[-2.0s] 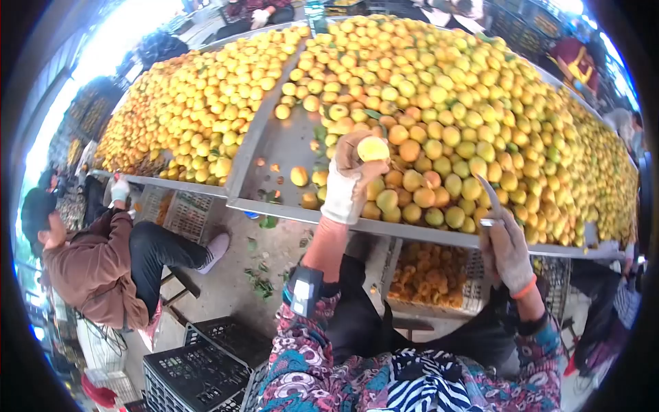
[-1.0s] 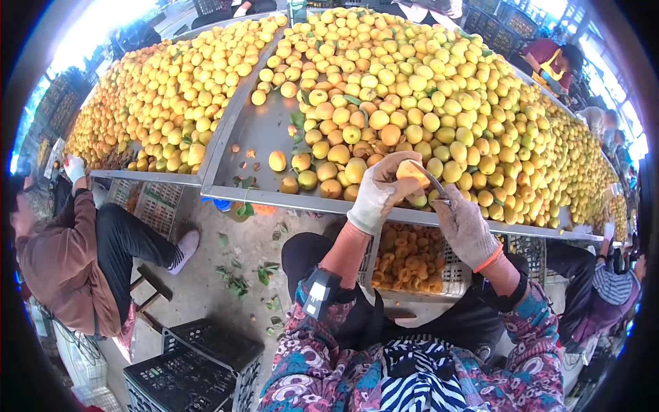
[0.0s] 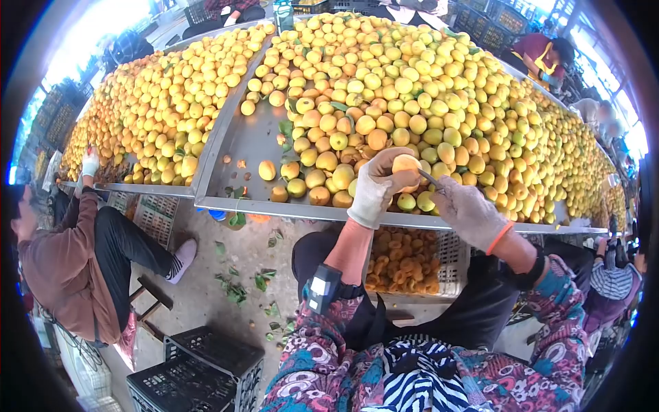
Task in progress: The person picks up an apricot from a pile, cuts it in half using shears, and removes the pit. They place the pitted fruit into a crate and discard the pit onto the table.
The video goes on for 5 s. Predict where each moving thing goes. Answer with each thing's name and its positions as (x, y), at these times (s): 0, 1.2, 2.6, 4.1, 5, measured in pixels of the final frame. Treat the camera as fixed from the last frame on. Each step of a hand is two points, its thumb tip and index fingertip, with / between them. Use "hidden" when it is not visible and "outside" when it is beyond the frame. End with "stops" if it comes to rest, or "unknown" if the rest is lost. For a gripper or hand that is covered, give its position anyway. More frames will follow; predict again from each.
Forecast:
curved pitting knife: (435, 183) (386, 170) (458, 162) (471, 95) (426, 105)
yellow apricot: (407, 169) (374, 158) (445, 186) (411, 170) (388, 168)
left hand: (414, 176)/(413, 155) (363, 159)/(377, 156) (449, 192)/(448, 173) (416, 171)/(416, 156) (376, 149)/(384, 155)
right hand: (438, 200)/(444, 196) (381, 182)/(381, 171) (452, 176)/(453, 175) (458, 103)/(444, 111) (418, 95)/(411, 103)

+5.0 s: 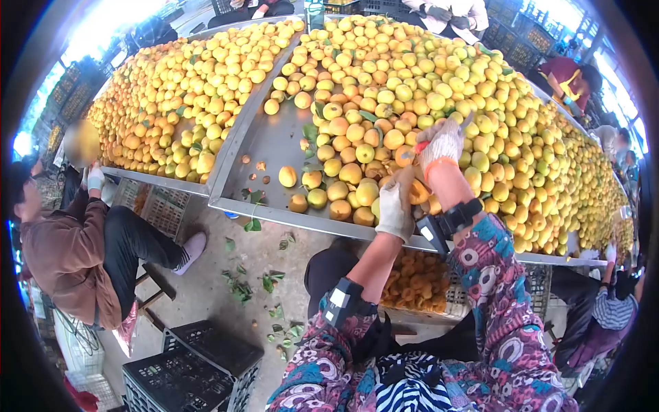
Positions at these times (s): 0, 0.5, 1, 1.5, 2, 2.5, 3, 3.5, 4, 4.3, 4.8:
curved pitting knife: (460, 129) (569, 141) (545, 244) (456, 220) (450, 223) (450, 226) (441, 217) (418, 204) (425, 203) (428, 195) (417, 199)
yellow-orange apricot: (287, 176) (287, 176) (287, 176) (401, 195) (425, 211) (423, 208) (425, 208) (413, 202) (416, 187) (419, 183) (409, 187)
left hand: (406, 171)/(414, 176) (483, 260)/(484, 241) (291, 176)/(279, 179) (408, 212)/(394, 177) (438, 225)/(436, 197) (438, 220)/(435, 195) (436, 216)/(436, 196) (418, 199)/(425, 193) (417, 182)/(418, 176) (430, 185)/(418, 171) (400, 171)/(407, 181)
right hand: (454, 117)/(446, 125) (566, 158)/(558, 164) (547, 254)/(540, 264) (454, 247)/(453, 235) (448, 245)/(453, 232) (450, 246)/(457, 238) (437, 233)/(439, 218) (419, 224)/(427, 213) (425, 209)/(426, 202) (428, 207)/(431, 199) (418, 214)/(425, 207)

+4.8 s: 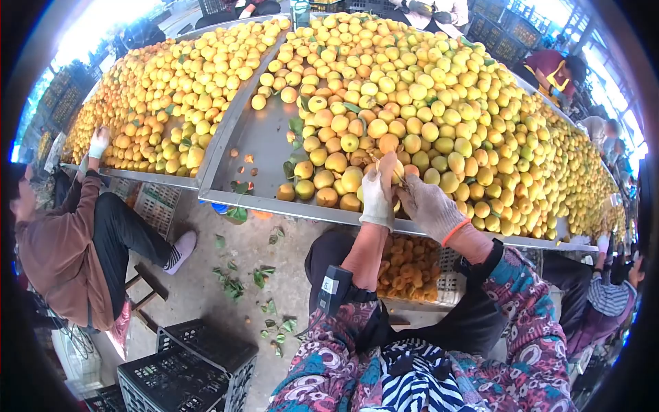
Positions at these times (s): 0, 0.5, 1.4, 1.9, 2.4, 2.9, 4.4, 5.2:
curved pitting knife: (401, 181) (401, 175) (447, 149) (484, 178) (435, 163) (455, 106) (356, 161) (426, 118)
yellow-orange apricot: (392, 170) (390, 162) (429, 179) (469, 207) (415, 184) (390, 178) hidden (391, 180)
left hand: (383, 154)/(390, 165) (377, 157)/(391, 163) (422, 187)/(423, 177) (460, 213)/(456, 193) (412, 182)/(416, 173) (384, 164)/(393, 165) (379, 168)/(388, 171) (382, 162)/(384, 171)
right hand: (402, 195)/(409, 188) (395, 190)/(391, 188) (451, 158)/(436, 177) (486, 190)/(475, 199) (424, 174)/(425, 179) (437, 115)/(427, 122) (342, 170)/(349, 159) (417, 116)/(409, 128)

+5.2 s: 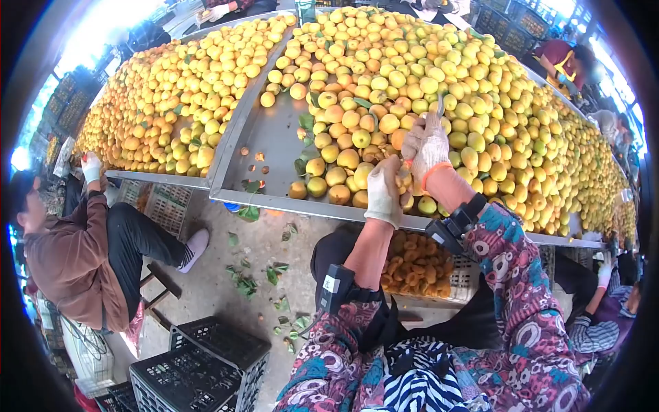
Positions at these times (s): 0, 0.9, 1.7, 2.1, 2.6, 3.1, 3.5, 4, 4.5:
curved pitting knife: (439, 113) (461, 83) (546, 253) (523, 243) (493, 228) (501, 226) (488, 218) (444, 191) (444, 190)
yellow-orange apricot: (404, 177) (364, 155) (433, 192) hidden hidden hidden hidden hidden hidden
orange apricot: (334, 113) (334, 113) (334, 113) (334, 113) (334, 107) (394, 153) (416, 173) (407, 167) (407, 168)
left hand: (395, 158)/(397, 168) (356, 136)/(360, 139) (449, 200)/(442, 186) (301, 151)/(293, 146) (338, 122)/(333, 103) (396, 151)/(393, 143) (422, 178)/(419, 157) stops
right hand: (430, 111)/(421, 123) (453, 81)/(442, 94) (541, 262)/(536, 272) (525, 248)/(512, 259) (493, 238)/(482, 246) (501, 241)/(491, 249) (489, 239)/(483, 247) (445, 211)/(449, 202) (446, 210)/(451, 200)

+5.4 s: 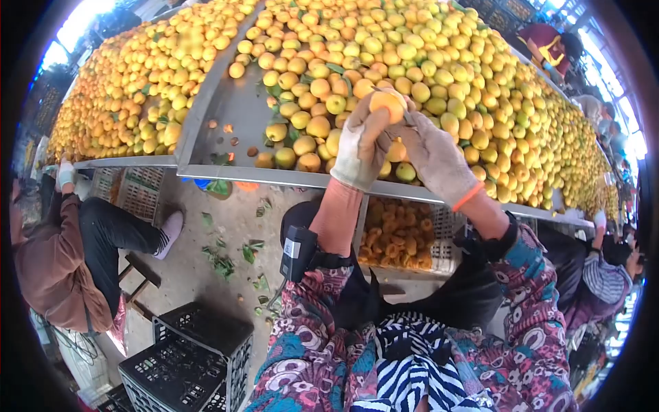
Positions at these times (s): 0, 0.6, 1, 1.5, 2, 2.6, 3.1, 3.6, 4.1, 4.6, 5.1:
curved pitting knife: (407, 119) (371, 122) (352, 115) (415, 113) (438, 105) (493, 144) (517, 77) (464, 77) (416, 61) (395, 55) (391, 60)
orange apricot: (387, 106) (351, 121) (351, 109) (371, 125) (406, 132) (474, 168) (426, 148) (410, 158) (392, 154) (375, 147) (362, 130)
left hand: (381, 112)/(396, 104) (352, 117)/(363, 120) (350, 112)/(363, 111) (364, 119)/(374, 124) (397, 131)/(412, 123) (452, 184)/(455, 164) (430, 143)/(432, 141) (396, 137)/(402, 138) (381, 136)/(388, 139) (365, 124)/(374, 134) (352, 108)/(361, 118)
right hand: (401, 134)/(398, 123) (364, 142)/(374, 132) (359, 138)/(361, 131) (391, 133)/(400, 127) (430, 116)/(424, 120) (485, 157)/(477, 153) (499, 83)/(481, 86) (429, 94)/(432, 77) (398, 80)/(393, 67) (385, 63)/(377, 77) (384, 57)/(374, 70)

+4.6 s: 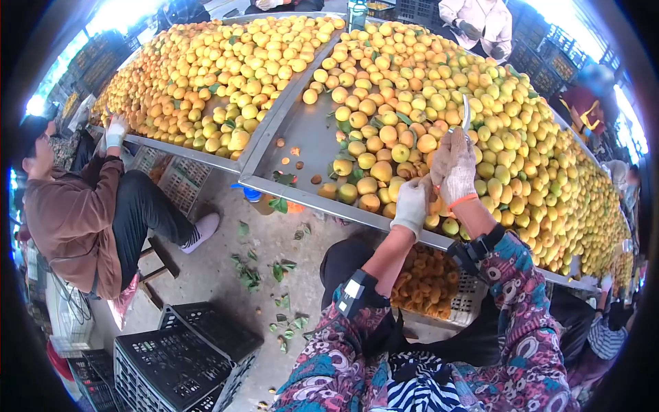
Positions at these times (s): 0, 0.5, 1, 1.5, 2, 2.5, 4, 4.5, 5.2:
curved pitting knife: (465, 124) (460, 125) (483, 130) (561, 196) (519, 243) (521, 230) (479, 212) (481, 212) (458, 193)
orange apricot: (433, 201) (428, 185) (408, 165) (468, 212) hidden hidden hidden hidden hidden
orange apricot: (340, 95) (340, 95) (340, 95) (340, 95) (340, 93) (337, 119) (453, 191) (454, 192) (446, 178)
left hand: (429, 179)/(432, 189) (423, 163)/(426, 173) (399, 151)/(398, 149) (470, 215)/(473, 205) (341, 95)/(339, 90) (343, 123)/(339, 108) (463, 212)/(464, 173) (461, 214)/(466, 175) (446, 176)/(454, 161)
right hand: (456, 129)/(448, 140) (454, 121)/(444, 132) (475, 119)/(467, 128) (552, 207)/(549, 219) (518, 253)/(513, 263) (519, 242)/(514, 250) (479, 231)/(483, 219) (484, 231)/(488, 227) (452, 206)/(454, 193)

